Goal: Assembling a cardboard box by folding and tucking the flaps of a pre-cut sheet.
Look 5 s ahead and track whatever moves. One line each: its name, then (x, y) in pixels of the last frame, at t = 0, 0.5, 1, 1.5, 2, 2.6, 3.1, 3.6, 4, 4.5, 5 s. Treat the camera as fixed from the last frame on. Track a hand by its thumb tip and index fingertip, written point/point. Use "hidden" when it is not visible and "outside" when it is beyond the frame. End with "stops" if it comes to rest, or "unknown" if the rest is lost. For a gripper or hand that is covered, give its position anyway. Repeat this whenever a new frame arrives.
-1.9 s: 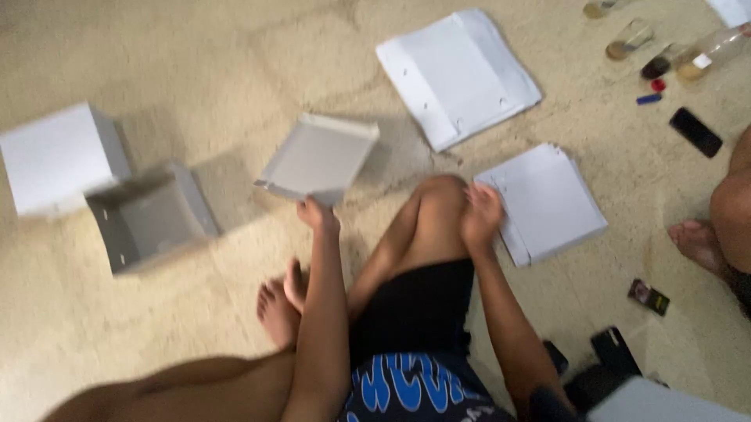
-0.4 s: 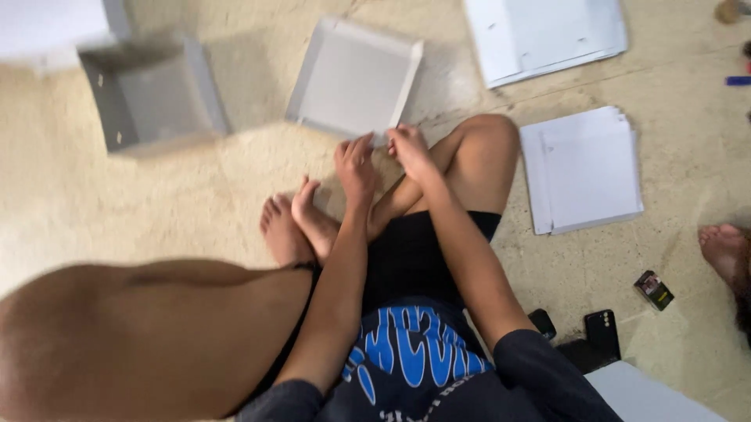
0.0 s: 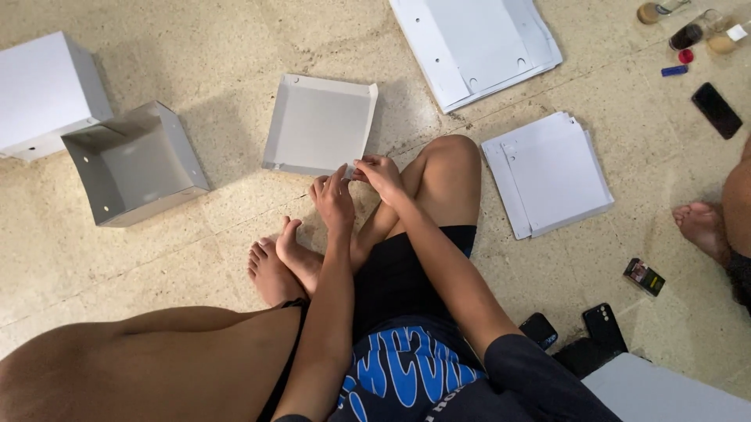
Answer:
shallow grey cardboard box lid: (320, 127) (319, 127) (310, 147) (313, 154) (305, 149) (307, 134) (308, 127) (295, 143) stops
left hand: (348, 178)/(345, 166) (349, 180)/(348, 177) (360, 172)/(359, 171) (374, 142)/(372, 141) (361, 203)/(348, 167) (351, 190)/(348, 180) (348, 174)/(347, 168) (344, 181)/(336, 170) (344, 182)/(342, 174) stops
right hand: (354, 159)/(357, 161) (360, 165)/(356, 166) (366, 169)/(364, 162) (366, 154)/(369, 128) (347, 163)/(358, 155) (351, 168)/(362, 162) (344, 166)/(358, 157) (342, 178)/(345, 174) (345, 178)/(347, 179) (345, 178)/(347, 181) (349, 176)/(353, 188)

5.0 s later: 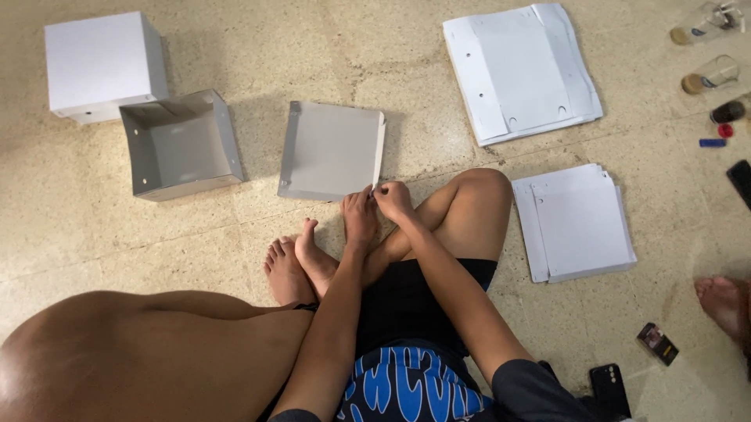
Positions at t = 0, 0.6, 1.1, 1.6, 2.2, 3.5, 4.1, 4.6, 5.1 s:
shallow grey cardboard box lid: (332, 151) (327, 148) (336, 143) (334, 130) (323, 134) (328, 143) (339, 156) stops
left hand: (375, 198)/(371, 186) (368, 188)/(365, 178) (378, 182)/(377, 176) (381, 152)/(383, 150) (374, 160)/(375, 158) (368, 174)/(367, 166) (381, 200)/(378, 203) (383, 199)/(378, 196) (378, 199)/(379, 194)
right hand: (378, 190)/(380, 202) (374, 182)/(373, 187) (379, 175)/(380, 180) (389, 157)/(386, 152) (381, 157)/(379, 160) (374, 161)/(379, 154) (385, 193)/(384, 189) (381, 192)/(382, 184) (382, 180)/(383, 183)

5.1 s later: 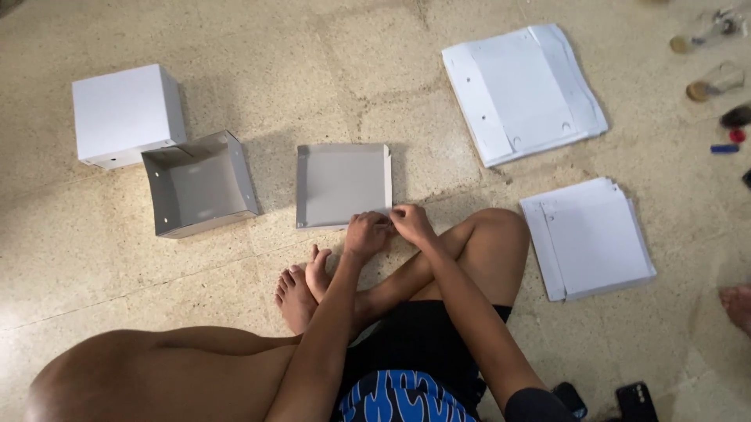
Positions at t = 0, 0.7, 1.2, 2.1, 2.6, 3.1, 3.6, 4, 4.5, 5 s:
left hand: (386, 227)/(386, 222) (398, 207)/(387, 197) (392, 213)/(386, 205) (392, 212)/(386, 210) (390, 211)/(386, 212) (386, 213)/(387, 203) (381, 217)/(388, 197) (385, 212)/(386, 197) (385, 210)/(385, 204) (386, 210)/(386, 204)
right hand: (388, 210)/(390, 212) (403, 176)/(412, 161) (406, 187)/(399, 170) (416, 186)/(413, 168) (402, 189)/(400, 175) (399, 187)/(400, 179) (397, 187)/(398, 178) (396, 184)/(399, 175) stops

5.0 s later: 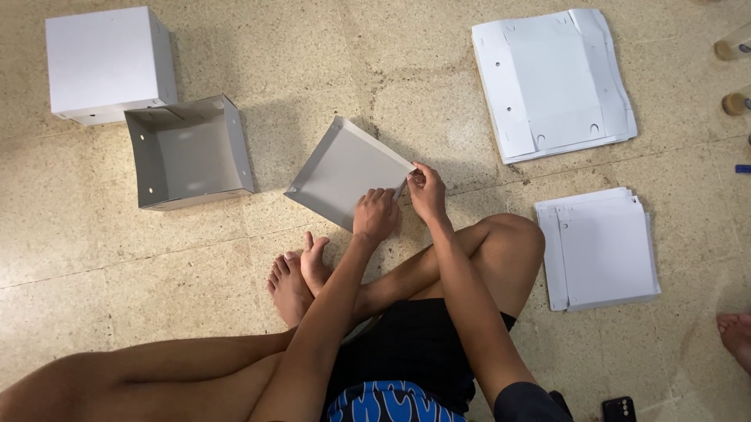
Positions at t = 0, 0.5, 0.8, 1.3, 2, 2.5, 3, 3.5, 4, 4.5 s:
left hand: (393, 202)/(393, 195) (393, 202)/(392, 196) (393, 201)/(392, 196) (399, 196)/(395, 188) (404, 181)/(401, 180) (409, 175)/(407, 175) (404, 167)/(403, 167) (404, 166)/(404, 163) stops

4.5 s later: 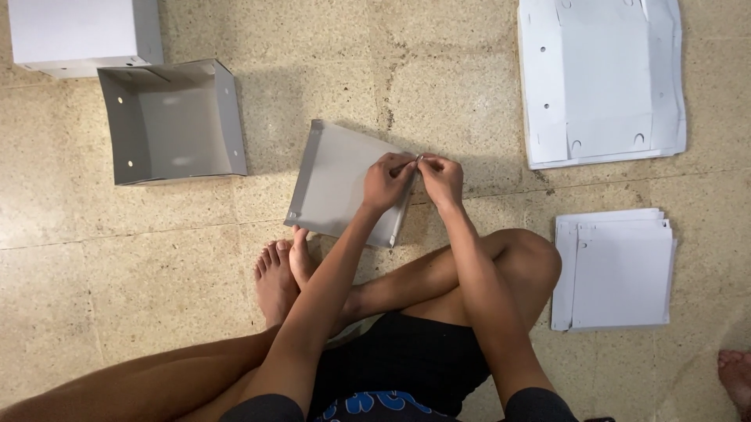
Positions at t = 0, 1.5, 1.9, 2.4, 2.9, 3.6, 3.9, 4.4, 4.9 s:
shallow grey cardboard box lid: (350, 183) (354, 171) (353, 170) (347, 135) (368, 142) (364, 162) (361, 163) (358, 163) (347, 145)
left hand: (414, 162)/(416, 156) (413, 145)/(416, 139) (412, 144)/(415, 135) (411, 173)/(415, 161) (405, 198)/(392, 180) (393, 167)/(390, 132) (397, 169)/(398, 140) (393, 174)/(397, 145) (381, 173)/(395, 145)
right hand: (420, 162)/(417, 164) (420, 142)/(419, 142) (418, 148)/(418, 137) (436, 143)/(424, 145) (417, 152)/(424, 151) (416, 158)/(426, 136) (417, 166)/(425, 137) (421, 162)/(414, 141) (412, 172)/(408, 165)

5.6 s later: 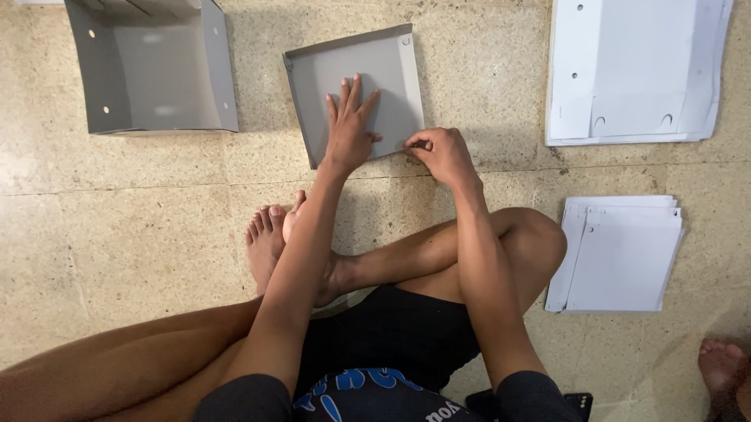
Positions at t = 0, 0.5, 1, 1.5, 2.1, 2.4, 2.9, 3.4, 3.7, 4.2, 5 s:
shallow grey cardboard box lid: (354, 96) (354, 97) (354, 100) (354, 99) (354, 100) (365, 105) (363, 114) (365, 116) (368, 117) (367, 116) (406, 81)
left hand: (377, 137)/(377, 90) (379, 138)/(371, 87) (379, 140)/(371, 88) (379, 139)/(370, 88) (378, 139)/(371, 87) (365, 148)/(385, 101) (379, 133)/(390, 106) (404, 150)/(407, 118) (405, 153)/(418, 123) (408, 157)/(428, 147) (362, 111)/(342, 95)
right hand: (408, 152)/(404, 145) (416, 157)/(412, 140) (411, 160)/(412, 146) (408, 153)/(411, 146) (415, 161)/(412, 131) (440, 116)/(446, 96) (436, 123)/(431, 102) (436, 120)/(437, 102) (445, 118)/(439, 97) (435, 124)/(440, 102) (455, 112)/(450, 112)

